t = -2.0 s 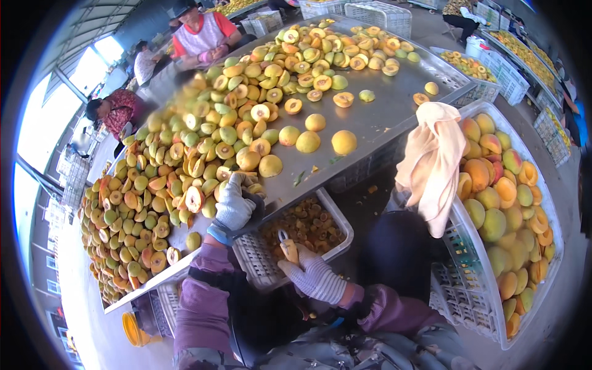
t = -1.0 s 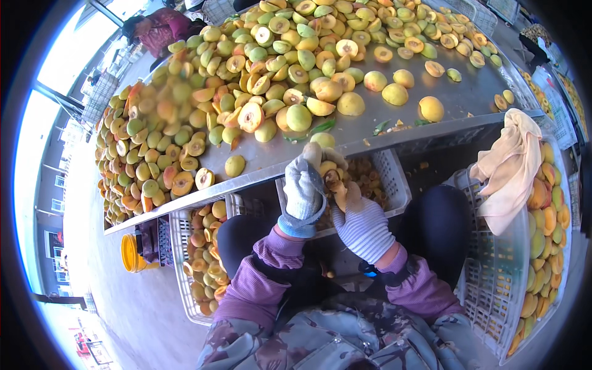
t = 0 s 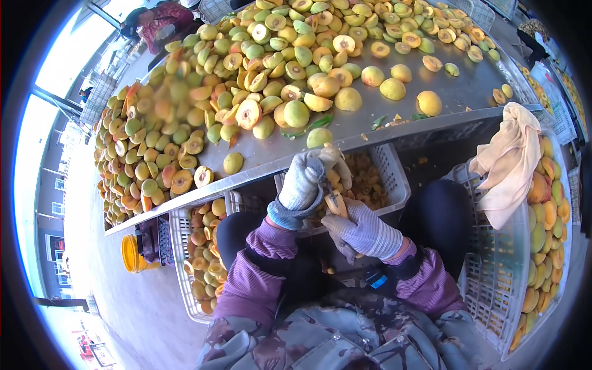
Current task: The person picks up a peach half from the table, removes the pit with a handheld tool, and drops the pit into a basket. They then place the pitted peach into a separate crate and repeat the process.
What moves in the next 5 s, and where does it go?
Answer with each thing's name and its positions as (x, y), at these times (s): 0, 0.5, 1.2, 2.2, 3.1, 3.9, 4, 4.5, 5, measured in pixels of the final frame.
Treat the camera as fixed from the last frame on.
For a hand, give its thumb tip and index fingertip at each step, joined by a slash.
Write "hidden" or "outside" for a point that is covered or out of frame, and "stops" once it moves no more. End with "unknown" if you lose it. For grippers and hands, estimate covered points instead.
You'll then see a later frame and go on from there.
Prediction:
wooden-handled pitting tool: (336, 203) (346, 212) (352, 212) (365, 192) (347, 179) (339, 202) (337, 201) (359, 206) (363, 198)
yellow peach half: (332, 177) (348, 183) (243, 191) hidden hidden hidden hidden hidden hidden
yellow-green peach half: (296, 114) (296, 114) (296, 114) (294, 115) (333, 161) (340, 180) (340, 176) (230, 188) hidden
left hand: (330, 147)/(345, 170) (349, 158)/(357, 178) (224, 168)/(241, 167) (288, 125)/(289, 99) (316, 138)/(339, 140) (346, 175)/(352, 169) (332, 155)/(355, 164) (210, 200)/(221, 169) (246, 158)/(243, 149)
right hand: (324, 221)/(324, 220) (326, 221)/(327, 223) (342, 196)/(341, 205) (354, 206)/(357, 210) (343, 186)/(355, 176) (327, 214)/(330, 218) (329, 215)/(331, 224) (348, 197)/(348, 206) (351, 202)/(353, 211)

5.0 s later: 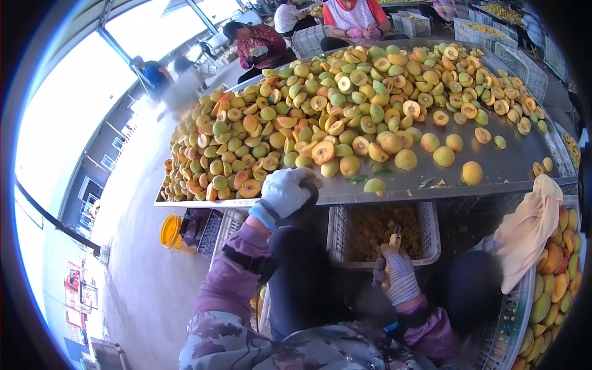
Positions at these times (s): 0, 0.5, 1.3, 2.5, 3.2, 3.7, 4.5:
wooden-handled pitting tool: (395, 242) (397, 241) (384, 222) (383, 245) (380, 248) (376, 258) (390, 234)
green peach half: (375, 187) (375, 194) (376, 207) (393, 210) (391, 227) (388, 235) (354, 202)
left hand: (311, 185)/(311, 178) (376, 176)/(368, 169) (386, 206)/(388, 185) (387, 197)/(394, 211) (392, 213)/(391, 227) (386, 216)/(391, 234) (340, 191)/(358, 184)
right hand: (384, 243)/(384, 251) (386, 242)/(385, 249) (378, 228)/(391, 220) (365, 238)/(370, 237) (367, 249)/(368, 260) (363, 259)/(366, 271) (383, 239)/(380, 250)

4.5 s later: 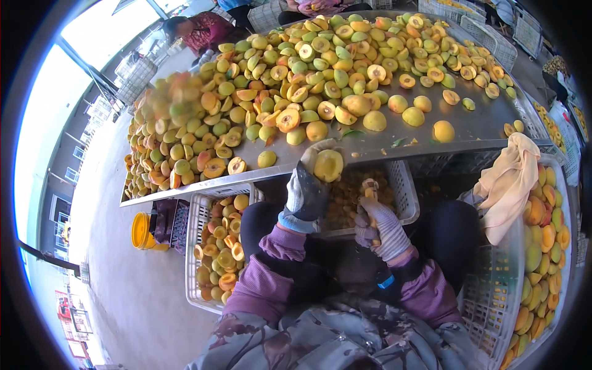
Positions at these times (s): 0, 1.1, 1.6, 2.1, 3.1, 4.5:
wooden-handled pitting tool: (370, 194) (347, 211) (373, 187) (374, 184) (356, 201) (348, 205)
large orange peach half: (288, 119) (268, 125) (340, 147) (365, 162) (361, 171) (369, 177)
left hand: (314, 153)/(330, 146) (282, 119)/(277, 122) (345, 158)/(326, 132) (362, 157)/(363, 141) (356, 154)/(367, 158) (360, 160)/(361, 167)
right hand: (364, 200)/(362, 212) (348, 218)/(360, 211) (365, 194)/(376, 183) (365, 188)/(379, 182) (346, 206)/(351, 198) (340, 206)/(340, 200)

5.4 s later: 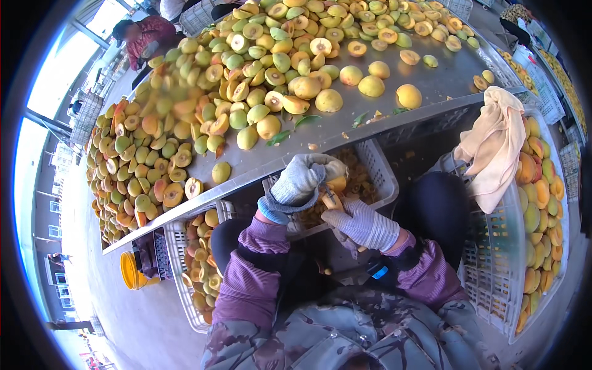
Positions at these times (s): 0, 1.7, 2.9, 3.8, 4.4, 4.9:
wooden-handled pitting tool: (331, 201) (336, 201) (334, 185) (326, 202) (325, 208) (346, 198)
yellow peach half: (247, 138) (247, 138) (324, 167) (325, 180) (327, 189) hidden
left hand: (332, 163)/(340, 166) (159, 244)/(151, 235) (305, 151)/(318, 135) (314, 155)/(333, 162) (300, 149)/(337, 175) (174, 237)/(172, 231)
right hand: (323, 214)/(331, 226) (329, 205)/(330, 216) (325, 196)/(336, 183) (320, 212)/(324, 203) (320, 223)/(329, 239) (336, 204)/(339, 215)

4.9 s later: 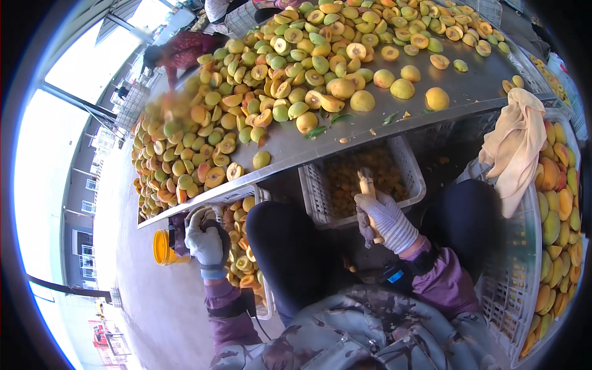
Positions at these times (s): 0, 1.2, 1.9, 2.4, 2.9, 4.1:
wooden-handled pitting tool: (367, 190) (358, 182) (358, 184) (352, 193) (351, 201) (348, 210)
orange-yellow peach half: (307, 122) (331, 160) (348, 164) (349, 169) (355, 183) (357, 195)
left hand: (209, 214)/(207, 208) (331, 150)/(334, 137) (334, 145)/(350, 148) (336, 151)/(356, 156) (359, 166)/(364, 171) (360, 176)/(369, 188)
right hand: (358, 194)/(360, 206) (352, 192)/(364, 180) (358, 194)/(365, 183) (345, 207)/(345, 187) (341, 212)/(341, 212) (340, 217)/(341, 228)

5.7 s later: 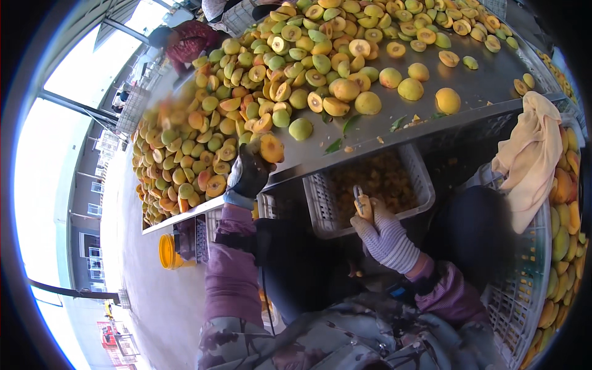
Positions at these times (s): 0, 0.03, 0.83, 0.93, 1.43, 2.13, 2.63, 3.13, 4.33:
wooden-handled pitting tool: (363, 205) (361, 206) (366, 185) (363, 186) (355, 202) (382, 196) (381, 200) (367, 200) (357, 204)
yellow peach half: (271, 148) (272, 147) (353, 171) (353, 173) (354, 182) hidden hidden hidden hidden
pale green peach half: (301, 129) (301, 129) (301, 129) (301, 129) (301, 129) (301, 129) (301, 129) (303, 144) (351, 186)
left hand: (272, 153)/(270, 143) (278, 149)/(279, 139) (348, 156)/(366, 152) (331, 148)/(364, 154) (337, 153)/(363, 176) (203, 236)/(202, 229) (276, 134)/(273, 121) (314, 145)/(313, 130) (342, 156)/(362, 169)
right hand: (353, 218)/(359, 211) (354, 218)/(360, 208) (360, 195)/(375, 177) (359, 199)/(372, 180) (345, 212)/(348, 204) (372, 194)/(371, 204) (369, 203)/(370, 209) (359, 209)/(368, 195) (351, 214)/(354, 201)

